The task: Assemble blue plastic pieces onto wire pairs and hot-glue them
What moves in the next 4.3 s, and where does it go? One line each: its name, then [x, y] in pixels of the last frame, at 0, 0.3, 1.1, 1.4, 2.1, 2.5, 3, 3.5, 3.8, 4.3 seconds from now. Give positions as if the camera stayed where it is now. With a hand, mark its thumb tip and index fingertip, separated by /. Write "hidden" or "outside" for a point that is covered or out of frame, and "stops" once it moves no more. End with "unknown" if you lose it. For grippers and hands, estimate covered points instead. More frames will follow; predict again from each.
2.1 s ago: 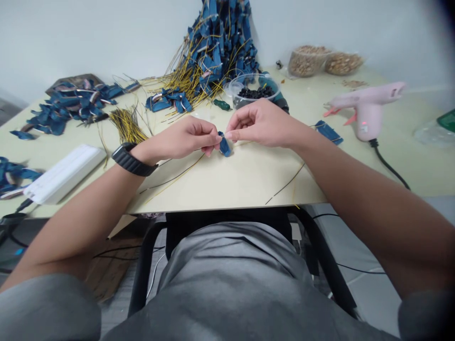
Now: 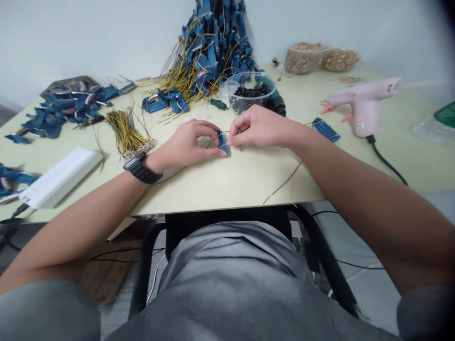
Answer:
left hand: [227, 156]/[217, 151] [226, 155]/[218, 149] [223, 150]/[219, 149] stops
right hand: [222, 152]/[232, 147] [221, 151]/[233, 148] [214, 156]/[233, 151] [216, 157]/[233, 151] [218, 156]/[233, 151] [221, 155]/[233, 151] [228, 147]/[226, 151] [231, 149]/[231, 154] stops

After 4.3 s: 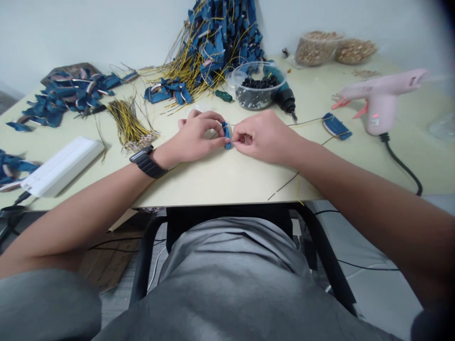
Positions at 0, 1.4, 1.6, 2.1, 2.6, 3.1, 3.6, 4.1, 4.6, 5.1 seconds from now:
blue plastic piece with yellow and black wires: [227, 135] [227, 135] [227, 135] [227, 136] [227, 135] [227, 137] [227, 140] [227, 145] stops
left hand: [225, 142]/[223, 143] [225, 142]/[221, 143] [225, 142]/[222, 142] [225, 144]/[221, 142] [224, 144]/[221, 142] [229, 148]/[222, 144] [229, 159]/[223, 137] [225, 164]/[235, 134] [224, 165]/[235, 135] [226, 165]/[235, 138]
right hand: [232, 146]/[238, 151] [235, 141]/[233, 149] [235, 140]/[232, 147] [234, 139]/[228, 147] [234, 138]/[229, 147] [236, 137]/[232, 143] [237, 130]/[238, 134] [236, 133]/[234, 134] [237, 135]/[233, 135] [233, 135]/[233, 136]

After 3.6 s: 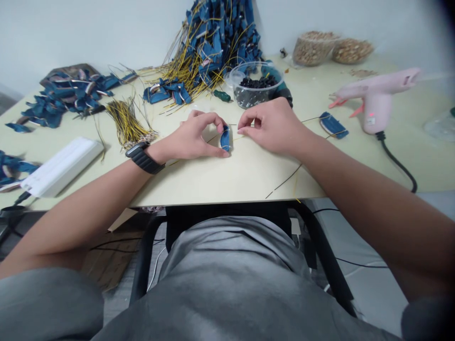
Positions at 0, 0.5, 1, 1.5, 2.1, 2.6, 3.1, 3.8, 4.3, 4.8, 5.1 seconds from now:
left hand: [228, 159]/[222, 137] [224, 163]/[233, 134] [222, 164]/[234, 135] [224, 165]/[234, 138] [224, 164]/[234, 137] [224, 163]/[231, 134] [225, 162]/[230, 135] [227, 161]/[218, 148] stops
right hand: [235, 129]/[236, 133] [234, 132]/[232, 133] [235, 134]/[231, 134] [231, 134]/[231, 136] [232, 136]/[233, 136] [234, 142]/[234, 138] [227, 154]/[231, 151] [230, 149]/[230, 154] [227, 150]/[228, 153] [230, 147]/[224, 151] [233, 145]/[225, 150]

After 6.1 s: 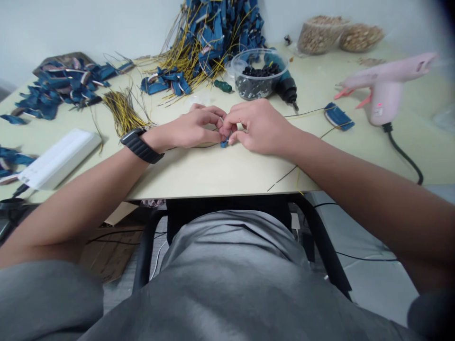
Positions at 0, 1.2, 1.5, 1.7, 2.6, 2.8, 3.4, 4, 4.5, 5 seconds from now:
blue plastic piece with yellow and black wires: [225, 137] [224, 136] [225, 136] [225, 136] [225, 126] [224, 117] [223, 87] [228, 89] [225, 99] [224, 104]
left hand: [227, 142]/[225, 140] [230, 153]/[223, 138] [228, 154]/[221, 138] [229, 153]/[221, 139] [232, 144]/[225, 108] [219, 108]/[214, 105] [192, 66]/[206, 95] [170, 120]/[166, 117] [166, 128]/[165, 127] [166, 122]/[165, 125]
right hand: [228, 139]/[224, 141] [235, 137]/[224, 140] [232, 138]/[227, 139] [231, 140]/[227, 140] [224, 129]/[234, 133] [222, 121]/[233, 124] [230, 89]/[238, 95] [233, 94]/[242, 95] [232, 103]/[237, 105] [229, 108]/[235, 109]

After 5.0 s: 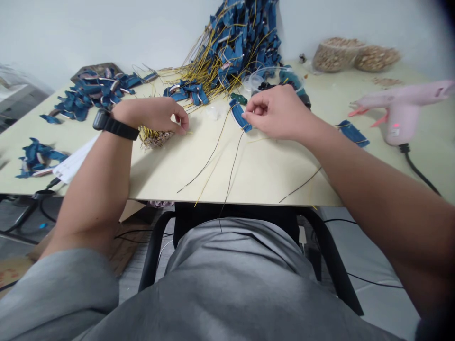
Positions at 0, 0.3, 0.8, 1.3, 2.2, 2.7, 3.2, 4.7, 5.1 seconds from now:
blue plastic piece with yellow and black wires: [240, 116] [240, 116] [240, 117] [239, 121] [243, 119] [239, 120] [232, 117] [227, 126] [217, 91]
left hand: [184, 129]/[182, 131] [190, 125]/[183, 124] [195, 130]/[185, 128] [201, 144]/[194, 143] [212, 168]/[193, 163] [225, 102]/[196, 132] [225, 87]/[224, 125] [229, 146]/[237, 119] [210, 84]/[228, 80]
right hand: [245, 119]/[251, 121] [240, 120]/[252, 122] [242, 121]/[252, 124] [244, 123]/[252, 126] [247, 122]/[256, 125] [244, 123]/[252, 126] [235, 118]/[244, 122] [231, 119]/[247, 118] [223, 111]/[236, 121]

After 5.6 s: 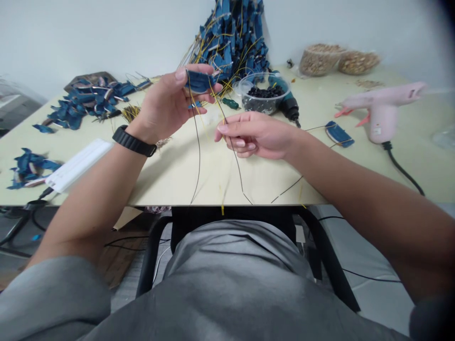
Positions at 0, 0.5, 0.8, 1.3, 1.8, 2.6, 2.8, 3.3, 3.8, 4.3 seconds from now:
blue plastic piece with yellow and black wires: [200, 82] [197, 84] [197, 89] [210, 110] [207, 108] [209, 121] [209, 121] [212, 120] stops
pink hot glue gun: [382, 105] [382, 105] [382, 105] [382, 105] [382, 105] [411, 56] [333, 56] [272, 108] [269, 110] [268, 110]
left hand: [190, 68]/[212, 73] [187, 70]/[206, 76] [189, 77]/[202, 77] [198, 95]/[216, 105] [198, 92]/[216, 111] [196, 100]/[221, 125] [194, 96]/[218, 124] [198, 98]/[215, 126] [201, 98]/[217, 127] [204, 99]/[220, 129]
right hand: [203, 130]/[219, 139] [202, 144]/[222, 155] [219, 161]/[235, 160] [240, 142]/[254, 143] unknown

